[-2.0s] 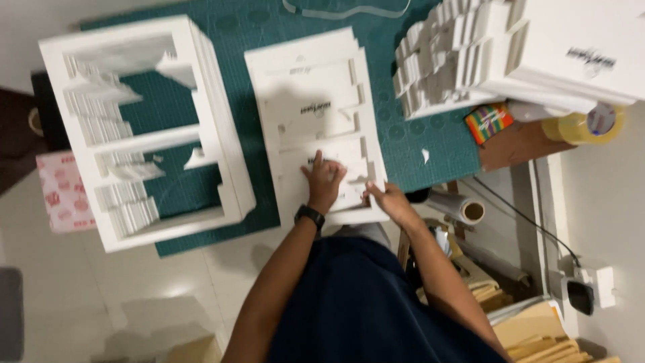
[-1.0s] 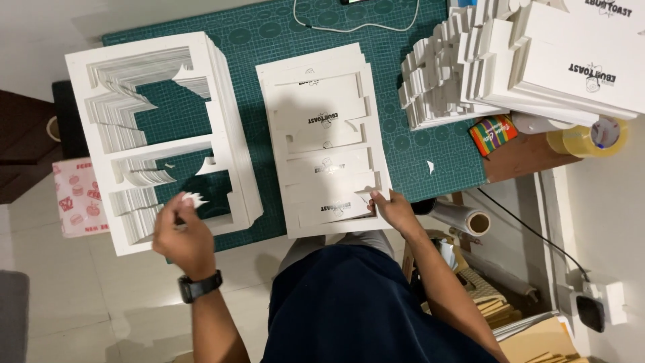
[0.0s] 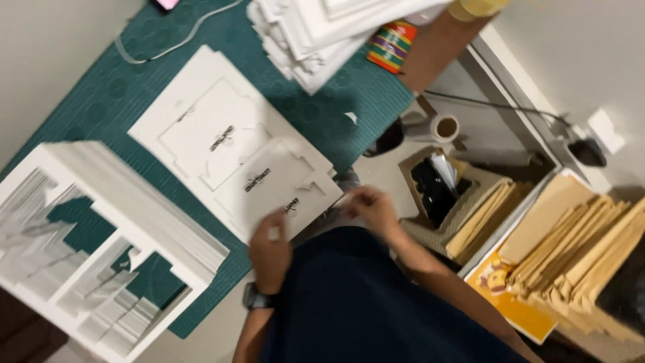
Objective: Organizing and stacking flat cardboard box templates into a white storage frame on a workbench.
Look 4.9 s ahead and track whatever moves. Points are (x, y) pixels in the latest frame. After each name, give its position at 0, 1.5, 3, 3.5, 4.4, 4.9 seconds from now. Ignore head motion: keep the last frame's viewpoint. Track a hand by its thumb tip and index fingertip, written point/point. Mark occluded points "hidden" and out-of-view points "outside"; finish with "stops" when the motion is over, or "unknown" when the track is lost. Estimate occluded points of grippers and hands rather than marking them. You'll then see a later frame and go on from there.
left hand: (281, 217)/(283, 213) (254, 235)/(233, 236) (249, 236)/(262, 248) (258, 237)/(269, 245) (249, 227)/(270, 246) (259, 228)/(266, 250)
right hand: (348, 197)/(347, 195) (373, 149)/(367, 143) (250, 223)/(264, 227) (270, 235)/(282, 225) (261, 239)/(281, 229) (263, 233)/(285, 222)

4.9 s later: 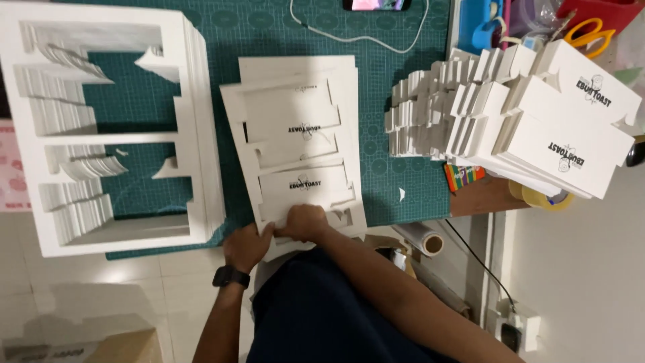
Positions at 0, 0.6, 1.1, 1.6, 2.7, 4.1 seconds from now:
white cardboard cutout frame: (296, 164) (290, 163) (287, 158) (287, 159) (290, 153) (299, 165)
left hand: (272, 223)/(259, 244) (276, 219)/(267, 232) (276, 223)/(265, 241) (274, 225)/(266, 244) (275, 224)/(268, 241) (289, 218)/(282, 240)
right hand: (271, 230)/(295, 235) (271, 228)/(294, 235) (275, 229)/(294, 231) (275, 233)/(292, 232) (277, 229)/(292, 223) (344, 163)/(343, 148)

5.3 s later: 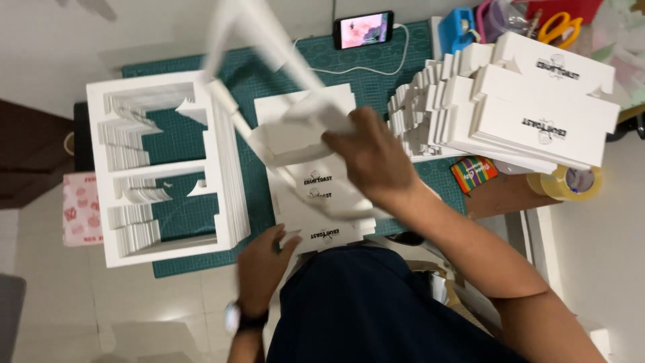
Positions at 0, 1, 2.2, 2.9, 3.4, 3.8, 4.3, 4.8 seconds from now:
white cardboard cutout frame: (287, 116) (314, 179) (330, 173) (331, 179) (338, 185) (343, 187) (331, 179) (326, 176)
left hand: (299, 240)/(284, 225) (282, 222)/(257, 212) (306, 232)/(266, 205) (292, 236)/(284, 191) (302, 245)/(288, 189) (312, 250)/(293, 189) (299, 236)/(280, 182) (281, 233)/(272, 185)
right hand: (334, 138)/(331, 137) (364, 209)/(375, 183) (397, 210)/(384, 159) (399, 197)/(380, 161) (398, 203)/(380, 161) (406, 201)/(385, 161) (395, 201)/(377, 162) (390, 198)/(370, 151)

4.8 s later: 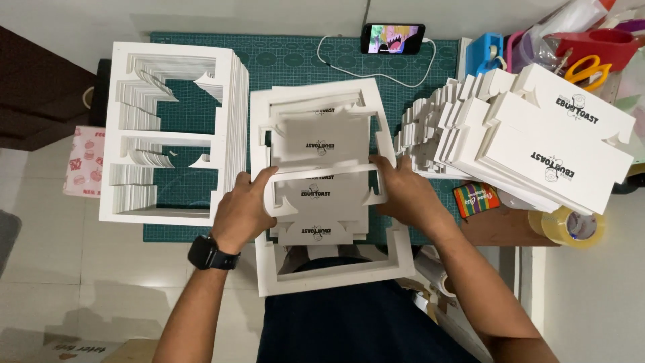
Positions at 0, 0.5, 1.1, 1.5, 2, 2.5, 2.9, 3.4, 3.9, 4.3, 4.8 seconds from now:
white cardboard cutout frame: (326, 175) (329, 186) (333, 199) (331, 198) (330, 172) (332, 167) (326, 181) (315, 154) (201, 156) (146, 138) (160, 137)
left hand: (271, 223)/(272, 174) (288, 229)/(286, 179) (297, 238)/(294, 195) (289, 232)/(292, 195) (274, 217)/(282, 170) (268, 216)/(279, 164) (261, 214)/(276, 180) (233, 208)/(249, 161) (124, 184)/(144, 156) (79, 169)/(99, 132) (107, 168)/(116, 132)
right hand: (385, 209)/(374, 160) (385, 217)/(371, 173) (382, 227)/(371, 192) (381, 227)/(370, 191) (394, 216)/(380, 167) (405, 211)/(390, 160) (389, 213)/(373, 168) (389, 187)/(378, 135) (271, 197)/(261, 148) (194, 188)/(193, 141) (202, 177)/(205, 136)

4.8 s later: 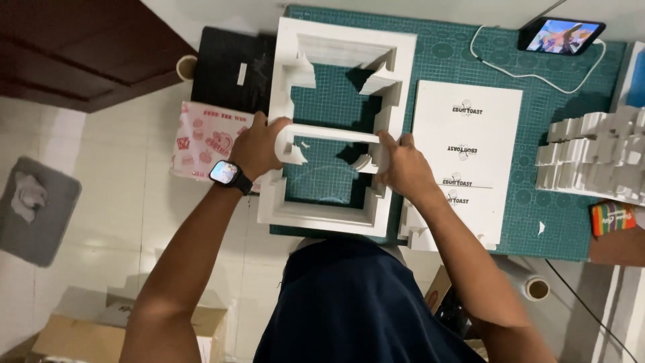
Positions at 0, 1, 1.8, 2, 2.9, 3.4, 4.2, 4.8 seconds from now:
left hand: (277, 164)/(288, 125) (285, 163)/(290, 119) (276, 202)/(256, 189) (274, 203)/(259, 204) (279, 195)/(256, 165) (300, 157)/(252, 113) (262, 162)/(281, 165) (274, 162)/(290, 163)
right hand: (376, 181)/(381, 137) (379, 180)/(379, 133) (375, 180)/(380, 138) (377, 179)/(380, 138) (378, 180)/(383, 137) (368, 183)/(401, 120) (404, 181)/(373, 180) (403, 171)/(382, 168)

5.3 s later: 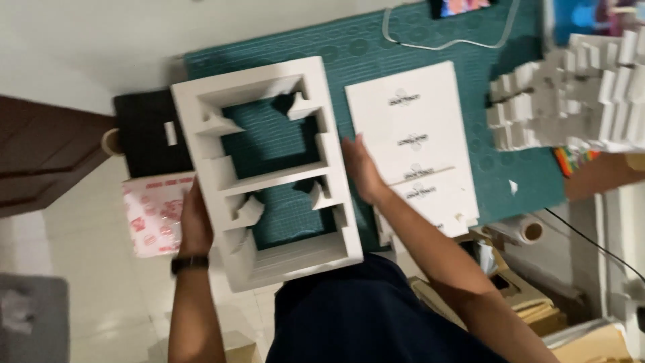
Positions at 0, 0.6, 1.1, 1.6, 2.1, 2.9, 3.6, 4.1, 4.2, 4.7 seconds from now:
bunch of printed white box templates: (428, 207) (428, 207) (425, 211) (427, 211) (511, 230) (629, 251) outside outside outside outside
left hand: (188, 189)/(203, 170) (203, 183)/(204, 179) (91, 238)/(93, 236) (330, 265)/(327, 258) (506, 269)/(442, 233) (600, 251)/(588, 258) (470, 231)/(462, 220) (566, 164)/(552, 153) (613, 145)/(600, 130) outside
right hand: (361, 131)/(337, 136) (355, 118)/(334, 124) (414, 218)/(411, 175) (417, 223)/(409, 180) (519, 237)/(522, 202) outside outside outside outside outside

